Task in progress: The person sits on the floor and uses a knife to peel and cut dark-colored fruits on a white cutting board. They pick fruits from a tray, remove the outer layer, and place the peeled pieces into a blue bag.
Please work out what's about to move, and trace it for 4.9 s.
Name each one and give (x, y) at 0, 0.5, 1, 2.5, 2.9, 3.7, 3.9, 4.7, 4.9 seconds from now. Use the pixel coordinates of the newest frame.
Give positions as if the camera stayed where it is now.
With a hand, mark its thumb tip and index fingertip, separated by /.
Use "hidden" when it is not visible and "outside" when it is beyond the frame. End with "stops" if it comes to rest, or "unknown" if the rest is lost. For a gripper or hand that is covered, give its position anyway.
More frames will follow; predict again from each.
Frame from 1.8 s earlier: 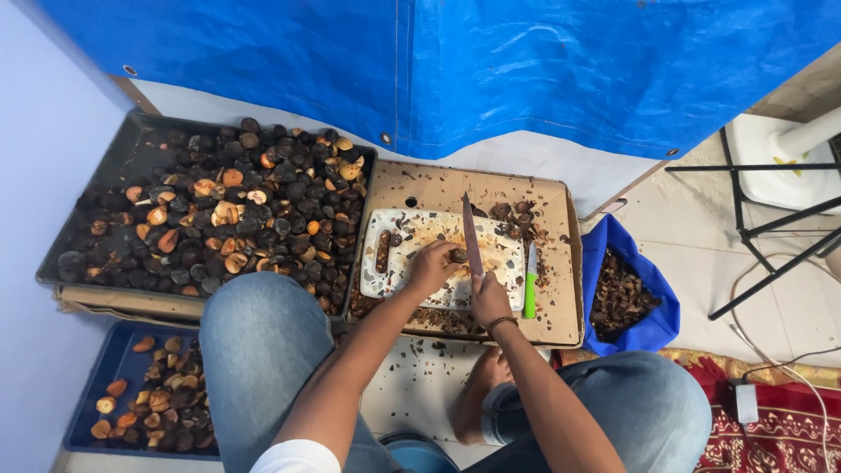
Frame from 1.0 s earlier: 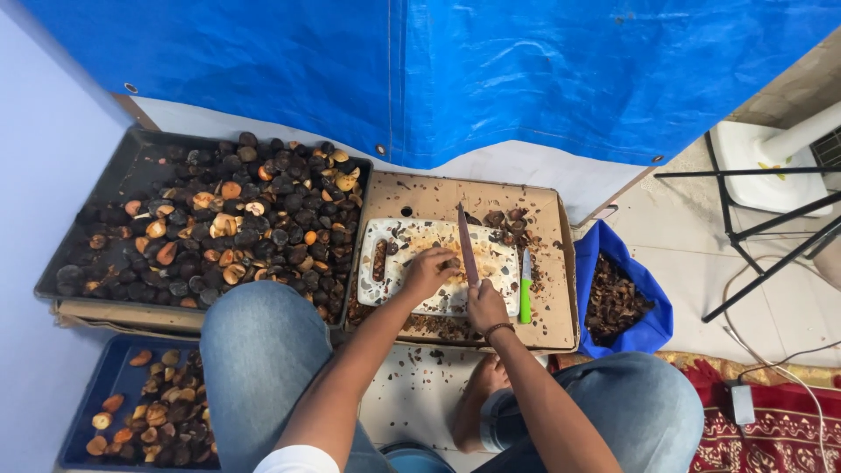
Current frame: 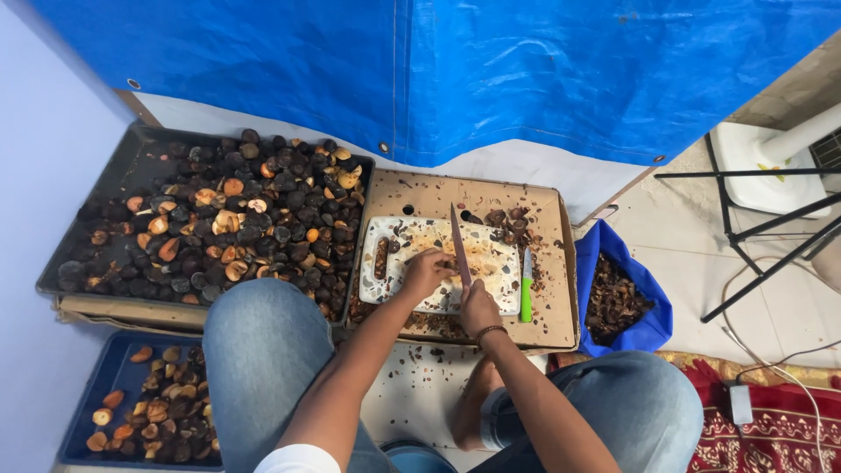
large kitchen knife: (463, 259) (461, 257) (459, 254) (458, 241) (458, 248) (465, 254) (461, 258) (466, 274) (466, 274)
dark-skinned fruit: (452, 265) (452, 265) (451, 263) (453, 255) (456, 263) (432, 259) (422, 256) (411, 242) (411, 241)
left hand: (453, 273)/(451, 260) (455, 270)/(451, 262) (455, 269)/(451, 259) (453, 254)/(449, 250) (458, 262)/(452, 255) (438, 268)/(444, 251) (430, 266)/(435, 246) (417, 243)/(407, 236) (413, 239)/(412, 224)
right hand: (466, 287)/(470, 298) (464, 288)/(469, 296) (464, 284)/(468, 292) (461, 272)/(465, 275) (463, 281)/(465, 281) (469, 284)/(478, 267) (478, 273)/(492, 270) (497, 282)/(506, 281) (522, 283)/(529, 281)

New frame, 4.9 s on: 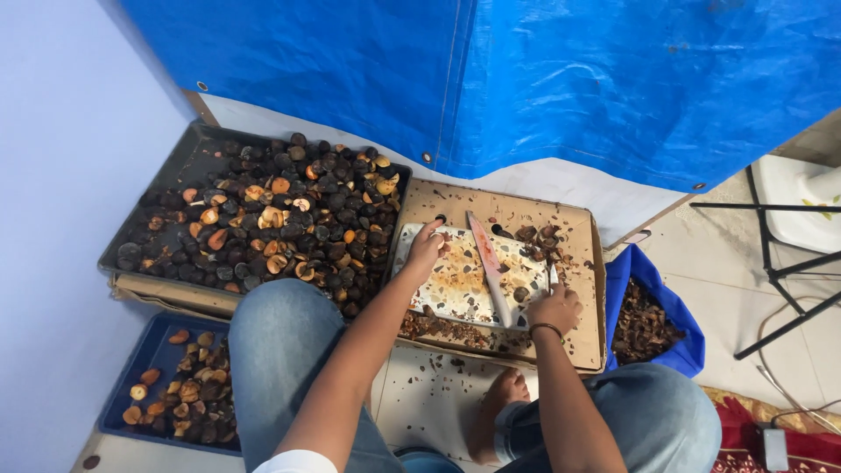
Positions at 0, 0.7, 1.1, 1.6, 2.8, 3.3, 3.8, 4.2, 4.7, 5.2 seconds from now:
small green-handled knife: (555, 297) (555, 230) (560, 225) (550, 225) (555, 218) stops
dark-skinned fruit: (438, 239) (486, 206) (499, 204) stops
left hand: (440, 237)/(440, 223) (499, 219)/(498, 192) (507, 221)/(509, 190) (513, 224)/(514, 193) (518, 214)/(520, 191) (515, 211)/(514, 184) stops
right hand: (545, 290)/(552, 288) (552, 227)/(547, 224) (546, 226)/(547, 216) (533, 225)/(532, 214) (534, 218)/(540, 210) stops

